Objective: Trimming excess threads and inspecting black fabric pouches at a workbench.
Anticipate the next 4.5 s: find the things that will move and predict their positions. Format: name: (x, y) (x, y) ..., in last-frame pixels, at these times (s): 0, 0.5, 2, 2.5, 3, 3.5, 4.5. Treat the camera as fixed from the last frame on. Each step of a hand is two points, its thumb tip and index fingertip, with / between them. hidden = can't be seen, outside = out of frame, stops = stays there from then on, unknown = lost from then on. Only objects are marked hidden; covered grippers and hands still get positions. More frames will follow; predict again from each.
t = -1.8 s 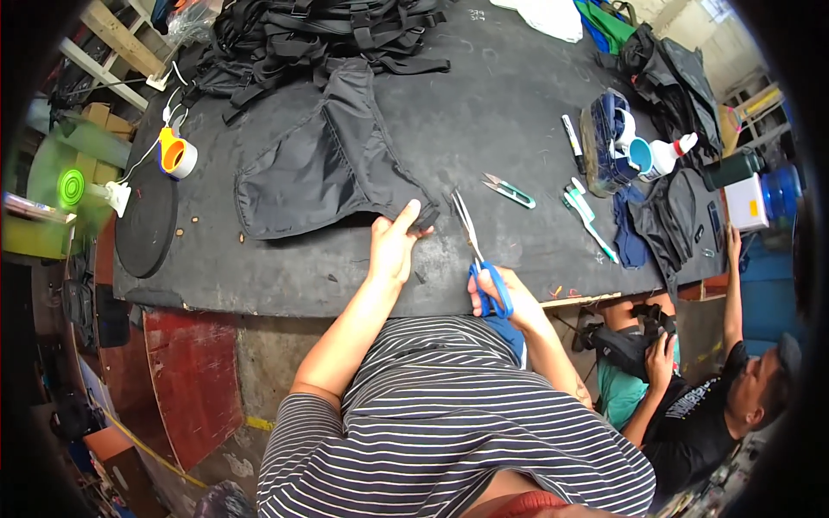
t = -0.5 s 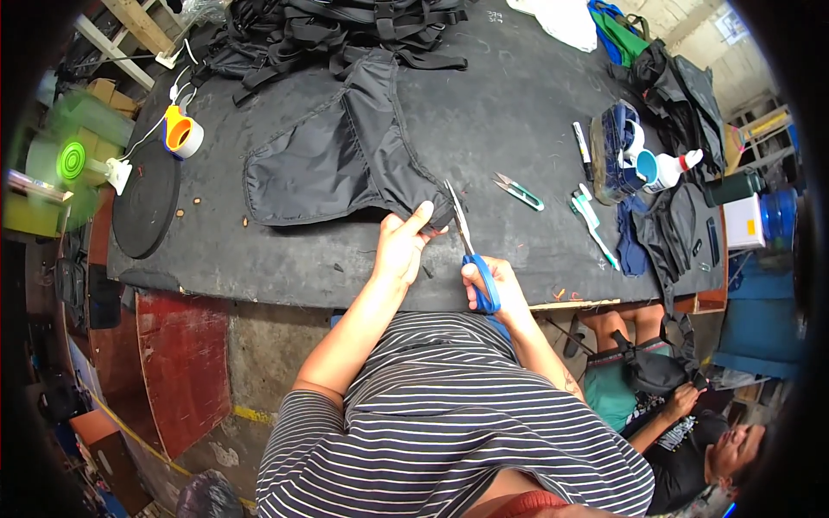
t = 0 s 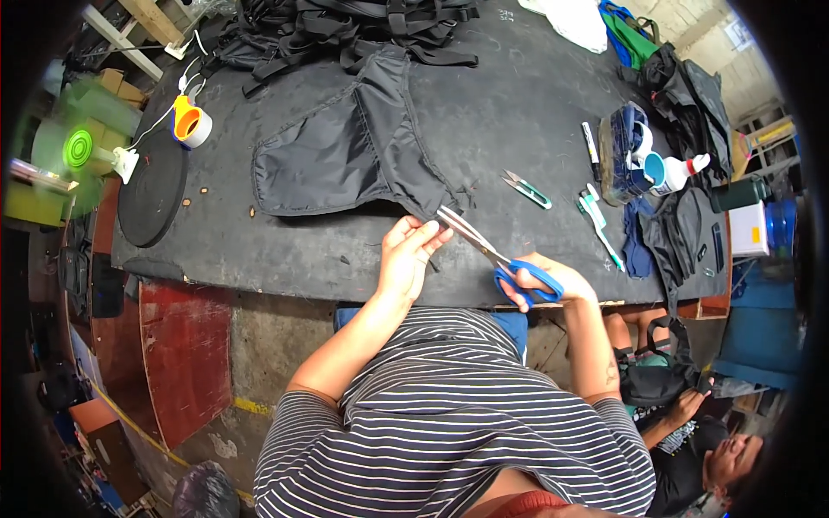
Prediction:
black fabric pouch: (352, 145) (353, 148) (381, 159) (407, 152) stops
blue-handled scissors: (499, 259) (498, 253) (557, 160) stops
green thread snips: (527, 189) (527, 189) (527, 189) (469, 213) (391, 246) (378, 248) (409, 253)
left hand: (429, 224)/(431, 221) (421, 233)/(423, 237) (344, 191)/(345, 191) (345, 237)/(337, 223) (350, 254)/(354, 252) (350, 258)/(349, 254) (373, 271)/(368, 271)
right hand: (516, 273)/(511, 294) (512, 268)/(524, 280) (560, 190)/(574, 174) (559, 191)/(559, 185) (406, 254)/(403, 233) (390, 253)/(387, 238) (420, 260)/(420, 243)

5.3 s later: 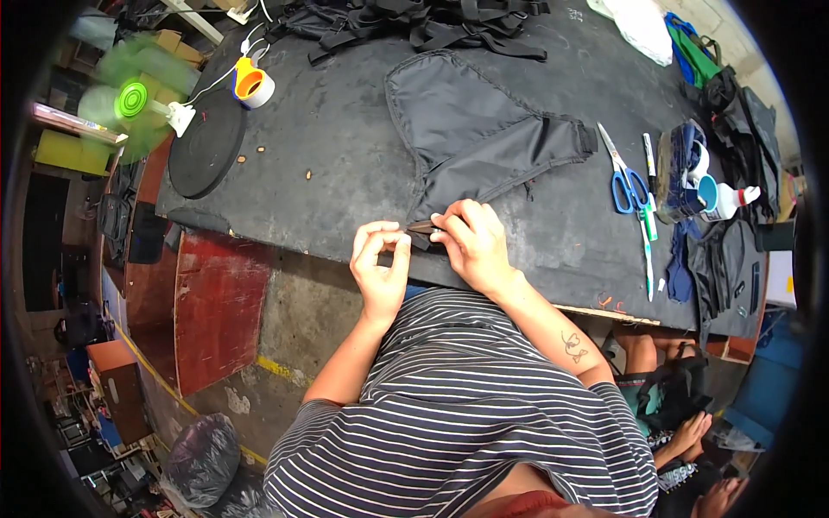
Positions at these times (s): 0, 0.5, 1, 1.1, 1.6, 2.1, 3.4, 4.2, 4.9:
black fabric pouch: (469, 136) (472, 136) (463, 142) (464, 140) (460, 143) (502, 144) (494, 141) (510, 150) (530, 150)
green thread snips: (430, 229) (432, 223) (475, 205) (473, 200) (496, 190) (598, 177) (572, 180) (583, 167) (613, 158)
left hand: (405, 238)/(403, 239) (413, 236)/(393, 232) (396, 225)/(379, 205) (395, 223)/(384, 207) (364, 173)/(370, 167) (382, 131)/(408, 111) (518, 171)/(491, 163) (493, 175)/(518, 164) (476, 95)/(475, 92)
right hand: (439, 236)/(443, 222) (447, 229)/(453, 214) (494, 211)/(487, 182) (491, 202)/(472, 166) (504, 197)/(482, 174) (579, 176)/(567, 161) (540, 189)/(560, 128) (566, 159)/(554, 138) (580, 161)/(592, 113)

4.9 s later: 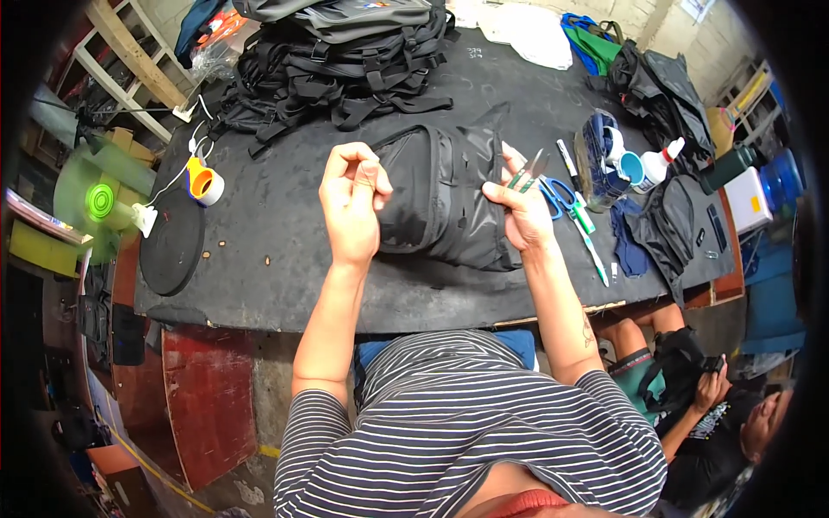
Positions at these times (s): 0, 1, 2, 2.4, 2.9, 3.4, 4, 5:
black fabric pouch: (438, 194) (390, 189) (385, 198) (395, 202) (397, 203) (395, 207) (389, 210) (384, 203)
green thread snips: (523, 175) (407, 152) (375, 189) (452, 162) (484, 153) (472, 146) (423, 179) (402, 207)
left hand: (378, 164)/(378, 162) (318, 180)/(331, 182) (320, 191)/(337, 185) (300, 200)/(326, 202) (231, 246)/(220, 242) (365, 220)/(367, 210) (354, 192)/(362, 203) (356, 201)/(362, 210)
right hand: (487, 189)/(491, 143) (400, 175)/(419, 139) (389, 193)/(393, 176) (417, 170)/(455, 144) (441, 171)/(465, 133) (425, 175)/(445, 124) (415, 200)/(422, 167) (409, 221)/(406, 195)

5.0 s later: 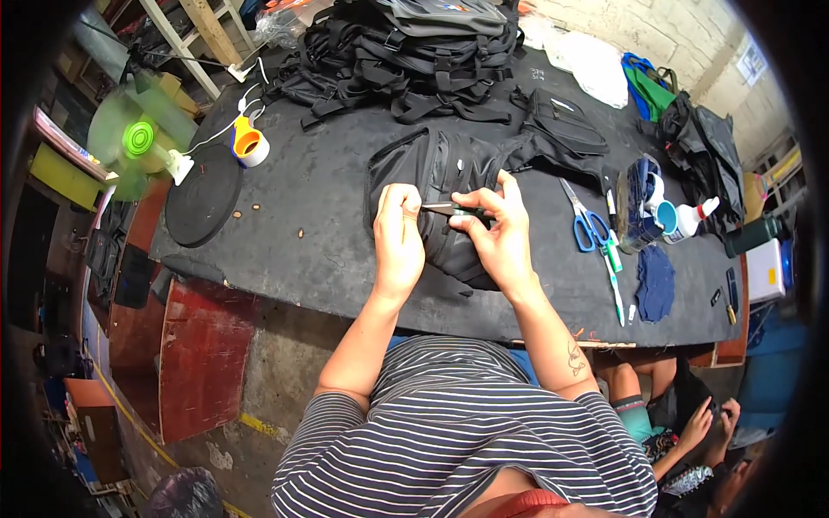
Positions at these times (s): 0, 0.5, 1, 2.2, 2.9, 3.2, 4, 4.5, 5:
black fabric pouch: (438, 201) (439, 202) (452, 213) (467, 213) (466, 222) (460, 225) (437, 238) (443, 193) (474, 213)
green thread snips: (453, 208) (480, 193) (555, 186) (558, 190) (557, 210) (555, 219) (517, 255) (547, 237) (563, 220)
left hand: (412, 193)/(415, 203) (398, 195)/(407, 201) (445, 214)/(434, 185) (481, 204)/(479, 202) (466, 201)/(462, 194) (436, 189)/(440, 198) (361, 196)/(362, 211) (413, 220)/(394, 232) (471, 247)/(457, 227)
right hand: (458, 223)/(460, 197) (471, 205)/(481, 179) (508, 184)/(515, 168) (519, 190)/(525, 180) (511, 206)/(529, 198) (511, 212)/(531, 204) (471, 275)/(496, 208) (555, 223)/(508, 203) (513, 238)/(506, 184)

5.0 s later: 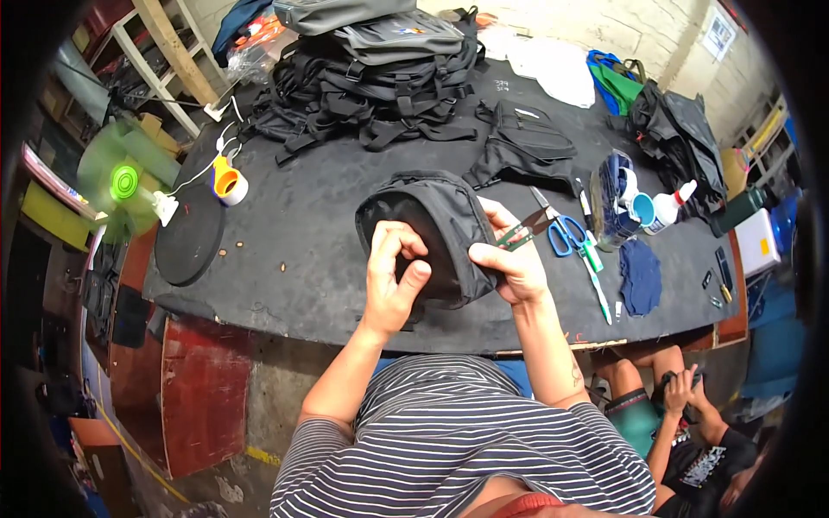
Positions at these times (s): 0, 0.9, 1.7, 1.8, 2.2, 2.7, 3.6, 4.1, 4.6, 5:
black fabric pouch: (434, 236) (431, 263) (433, 269) (431, 269) (423, 251) (458, 198) (448, 197) (447, 201) (458, 203) (490, 236)
green thread snips: (523, 231) (492, 217) (481, 215) (484, 207) (500, 184) (519, 180) (496, 189) (465, 195) (479, 214) (600, 290)
left hand: (432, 269)/(420, 251) (407, 210)/(407, 202) (418, 230)/(413, 198) (422, 239)/(413, 194) (424, 211)/(416, 209) (450, 199)/(452, 193) (423, 188)/(429, 196) (415, 186)/(419, 195) (434, 199)/(436, 207) (404, 214)/(395, 200)
right hand: (474, 255)/(465, 203) (490, 229)/(500, 204) (446, 242)/(441, 215) (450, 238)/(439, 216) (470, 201)/(474, 188) (473, 195)/(492, 168) (456, 200)/(479, 181) (472, 211)/(481, 189) (486, 225)/(495, 210) (594, 284)/(581, 294)

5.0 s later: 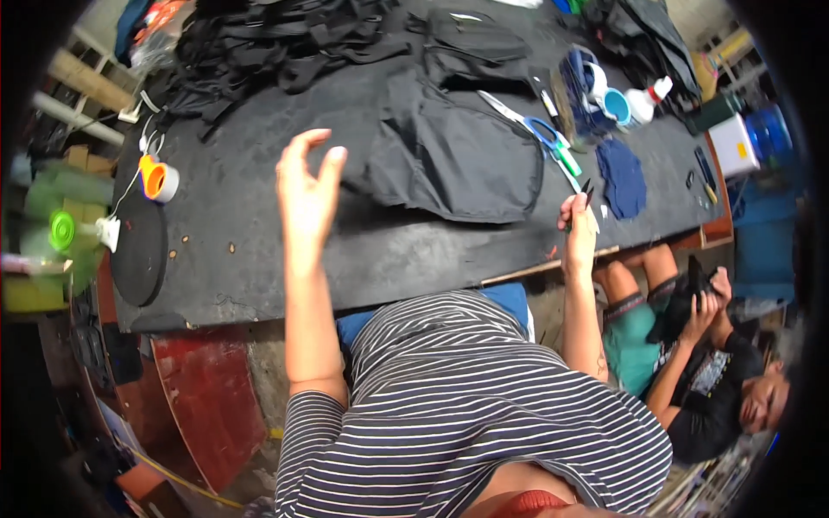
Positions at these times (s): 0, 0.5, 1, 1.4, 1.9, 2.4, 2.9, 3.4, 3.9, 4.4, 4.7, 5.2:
black fabric pouch: (447, 155) (450, 154) (488, 146) (483, 136) (475, 134) (466, 143) (471, 163) (469, 168) (431, 157) (411, 138) stops
green thread snips: (583, 198) (557, 200) (550, 145) hidden hidden hidden hidden hidden hidden (481, 134) (489, 137) (472, 138)
left hand: (339, 152)/(326, 139) (356, 156)/(368, 150) (466, 157)/(447, 107) (491, 167)/(466, 145) (484, 169)/(459, 169) (447, 169)/(412, 178) (409, 171)/(402, 163) (381, 127)/(372, 115) (363, 130)/(354, 116) (421, 142)/(414, 148) (423, 146)/(416, 149) (429, 147)/(419, 150)
right hand: (576, 192)/(563, 205) (539, 195)/(537, 191) (557, 151)/(528, 129) (524, 159)/(521, 124) (501, 166)/(515, 125) (516, 152)/(524, 130) (555, 151)/(540, 136) (557, 161)/(542, 143) (544, 160)/(547, 151) (475, 142)/(487, 120) (476, 140)/(492, 126) (462, 141)/(477, 131)

